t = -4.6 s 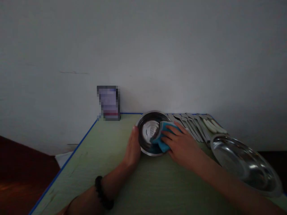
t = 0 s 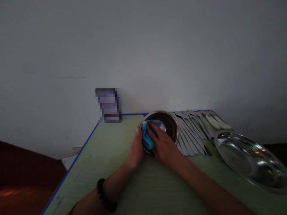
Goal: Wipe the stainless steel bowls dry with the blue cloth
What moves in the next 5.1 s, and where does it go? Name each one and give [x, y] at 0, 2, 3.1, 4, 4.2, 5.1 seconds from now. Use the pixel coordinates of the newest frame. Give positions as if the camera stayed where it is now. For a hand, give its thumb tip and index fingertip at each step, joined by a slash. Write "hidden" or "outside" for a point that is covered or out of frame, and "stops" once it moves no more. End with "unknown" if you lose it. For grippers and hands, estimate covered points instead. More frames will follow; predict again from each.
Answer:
round stainless steel bowl: [161, 131] [146, 124] [161, 109] [166, 129] [162, 119] [172, 122]
blue cloth: [150, 134] [184, 112] [179, 107] [179, 114] [180, 112] [184, 107]
left hand: [138, 129]/[145, 123] [122, 123]/[132, 115] [153, 90]/[157, 89] [159, 106]/[156, 114] [152, 99]/[151, 107] [164, 102]/[160, 114]
right hand: [154, 145]/[146, 126] [185, 114]/[177, 107] [182, 93]/[185, 101] [175, 104]/[179, 104] [177, 102]/[182, 104] [181, 97]/[185, 97]

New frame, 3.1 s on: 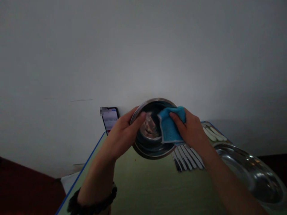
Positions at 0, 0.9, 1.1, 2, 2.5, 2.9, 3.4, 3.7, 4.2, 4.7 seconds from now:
round stainless steel bowl: [155, 128] [160, 145] [157, 136] [165, 139] [164, 147] [163, 142] [165, 142] [159, 125] [161, 126] [165, 143]
blue cloth: [171, 125] [172, 131] [172, 129] [175, 125] [172, 130] [173, 130] [174, 129] [177, 123] [177, 123] [173, 130]
left hand: [146, 115]/[151, 112] [153, 126]/[152, 132] [147, 120]/[148, 126] [157, 122]/[155, 131] [159, 125]/[153, 136] [157, 123]/[149, 137] [159, 128]/[146, 144] [149, 116]/[140, 135] [151, 116]/[145, 135] [157, 124]/[151, 136]
right hand: [172, 113]/[176, 119] [167, 123]/[172, 122] [169, 120]/[174, 121] [171, 117]/[176, 116] [167, 124]/[172, 124] [170, 122]/[174, 123] [168, 124]/[171, 122] [176, 113]/[179, 116] [177, 113]/[181, 116] [170, 122]/[174, 122]

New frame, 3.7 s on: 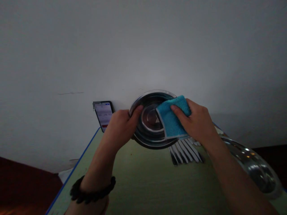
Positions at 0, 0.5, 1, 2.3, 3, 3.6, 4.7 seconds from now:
round stainless steel bowl: [155, 119] [156, 120] [160, 137] [158, 140] [159, 130] [153, 111] [155, 130]
blue cloth: [174, 117] [174, 117] [170, 124] [164, 123] [171, 120] [171, 114] [167, 121]
left hand: [144, 109]/[134, 130] [146, 109]/[139, 130] [153, 118]/[146, 131] [151, 125]/[148, 134] [151, 122]/[147, 131] [144, 111]/[143, 117] [148, 120]/[145, 129]
right hand: [172, 107]/[177, 110] [173, 106]/[178, 110] [166, 116]/[171, 116] [161, 120]/[161, 119] [171, 114]/[170, 115] [173, 107]/[173, 114] [168, 116]/[169, 118]

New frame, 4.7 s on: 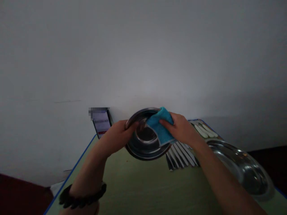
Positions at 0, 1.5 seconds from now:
round stainless steel bowl: [149, 134] [144, 119]
blue cloth: [161, 125] [190, 102]
left hand: [142, 125]/[140, 134] [125, 113]/[132, 109]
right hand: [162, 120]/[163, 123] [200, 93]/[188, 92]

